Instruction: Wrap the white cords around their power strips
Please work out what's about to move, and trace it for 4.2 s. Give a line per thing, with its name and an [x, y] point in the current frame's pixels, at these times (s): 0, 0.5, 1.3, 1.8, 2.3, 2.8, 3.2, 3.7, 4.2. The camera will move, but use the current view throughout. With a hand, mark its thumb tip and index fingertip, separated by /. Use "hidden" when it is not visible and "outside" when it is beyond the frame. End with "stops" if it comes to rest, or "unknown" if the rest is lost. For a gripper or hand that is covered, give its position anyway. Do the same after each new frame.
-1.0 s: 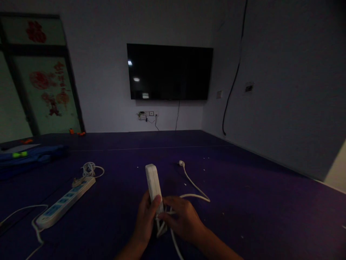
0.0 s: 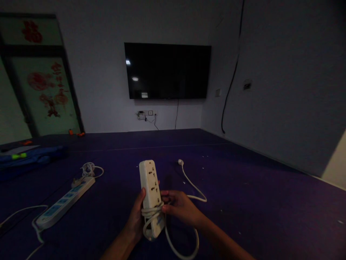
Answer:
white power strip with cord: [152, 198] [154, 200] [161, 192] [159, 192] [160, 192] [157, 191] stops
left hand: [145, 187]/[158, 183] [146, 189]/[162, 186] [159, 195]/[163, 191] [159, 195]/[162, 193] [161, 197]/[163, 192] [159, 197]/[161, 192] [156, 197]/[159, 194] [159, 194]/[156, 188] [166, 202]/[155, 187]
right hand: [162, 212]/[156, 200] [165, 211]/[154, 207] [165, 198]/[160, 197] [167, 197]/[160, 198] [167, 196]/[161, 198] [168, 196]/[160, 196] [167, 199]/[157, 195] [167, 196]/[157, 193] [165, 198]/[155, 192]

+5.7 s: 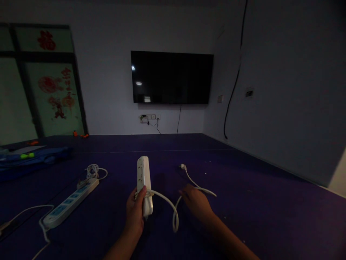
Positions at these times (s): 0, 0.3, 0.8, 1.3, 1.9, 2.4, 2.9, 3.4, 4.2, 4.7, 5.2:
white power strip with cord: [144, 186] [147, 187] [148, 189] [149, 189] [154, 192] [162, 196] [167, 199] [166, 198] [166, 196] [165, 198] [162, 198]
left hand: [146, 187]/[146, 186] [148, 188]/[147, 186] [148, 187]/[151, 192] [152, 191]/[149, 189] [158, 194]/[154, 190] [158, 197]/[160, 195] [158, 201]/[168, 203] [162, 205]/[166, 197] [173, 229]/[165, 196] [168, 225]/[165, 201] [163, 214]/[166, 204]
right hand: [181, 191]/[182, 195] [204, 180]/[206, 185] [215, 179]/[216, 185] [204, 181]/[203, 178] [167, 203]/[158, 201] [167, 205]/[166, 214] [170, 205]/[170, 214] [169, 206]/[168, 213] [169, 210]/[170, 213] [170, 208]/[168, 206] [170, 200]/[169, 204]

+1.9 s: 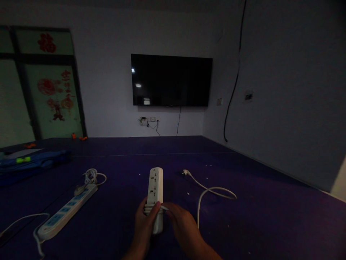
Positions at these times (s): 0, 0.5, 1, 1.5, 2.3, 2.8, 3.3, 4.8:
white power strip with cord: [155, 199] [163, 205] [168, 208] [168, 207] [167, 204] [166, 207] [163, 206] [167, 205]
left hand: [159, 203]/[155, 198] [159, 206]/[161, 203] [160, 210]/[170, 212] [164, 214]/[167, 204] [175, 241]/[166, 204] [170, 237]/[166, 209] [164, 224]/[167, 212] [164, 229]/[172, 209]
right hand: [168, 212]/[159, 209] [168, 214]/[167, 223] [172, 214]/[171, 224] [171, 215]/[170, 223] [170, 219]/[171, 223] [171, 217]/[170, 215] [172, 209]/[171, 213] [171, 212]/[167, 202]

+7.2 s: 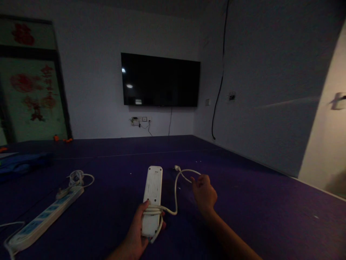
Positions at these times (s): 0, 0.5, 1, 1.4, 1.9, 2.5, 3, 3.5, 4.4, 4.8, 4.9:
white power strip with cord: [152, 199] [153, 200] [153, 199] [153, 199] [150, 198] [153, 199] [156, 202] [155, 200] [158, 206] stops
left hand: [149, 200]/[158, 207] [150, 200]/[158, 208] [150, 201]/[158, 207] [150, 200]/[157, 206] [149, 200]/[155, 203] [147, 198]/[159, 202] [147, 199]/[162, 205] [146, 199]/[162, 204] [147, 200]/[167, 215] [148, 198]/[168, 209] [147, 199]/[166, 208]
right hand: [193, 178]/[197, 179] [207, 173]/[202, 180] [221, 172]/[221, 170] [230, 181]/[228, 177] [159, 206]/[163, 216] [164, 202]/[167, 221] [165, 211]/[163, 225] [163, 213]/[159, 209] [163, 227]/[154, 208] [163, 222]/[154, 207] [165, 223]/[155, 207]

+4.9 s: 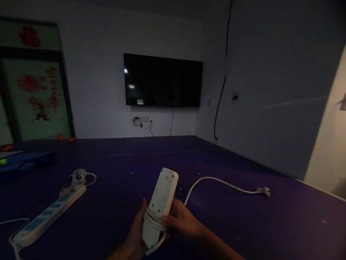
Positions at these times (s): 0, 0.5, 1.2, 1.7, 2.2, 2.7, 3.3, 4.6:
white power strip with cord: [161, 207] [159, 200] [156, 200] [157, 199] [161, 203] [163, 196] [157, 201] [158, 204]
left hand: [148, 199]/[167, 209] [172, 231]/[151, 198] [165, 219]/[154, 195] [159, 219]/[158, 202] [159, 224]/[165, 220] [166, 218]/[161, 203] [157, 208]/[159, 209] [152, 203]/[167, 213]
right hand: [166, 223]/[156, 207] [162, 211]/[156, 201] [165, 210]/[155, 199] [162, 207]/[162, 191] [167, 211]/[160, 192] [160, 209]/[166, 185] [162, 205]/[158, 188] [160, 210]/[156, 206]

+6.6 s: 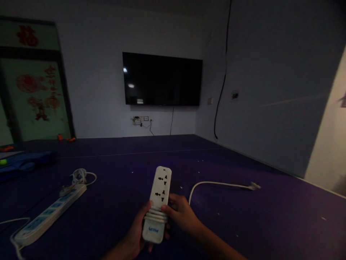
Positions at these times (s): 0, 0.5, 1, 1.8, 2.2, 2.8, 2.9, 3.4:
white power strip with cord: [158, 203] [158, 203] [158, 203] [155, 203] [155, 206] [164, 202] stops
left hand: [151, 200]/[167, 213] [151, 200]/[168, 211] [148, 199]/[168, 209] [148, 199]/[166, 211] [147, 201]/[165, 218] [148, 201]/[163, 205] [150, 205]/[157, 201] [166, 225]/[154, 195]

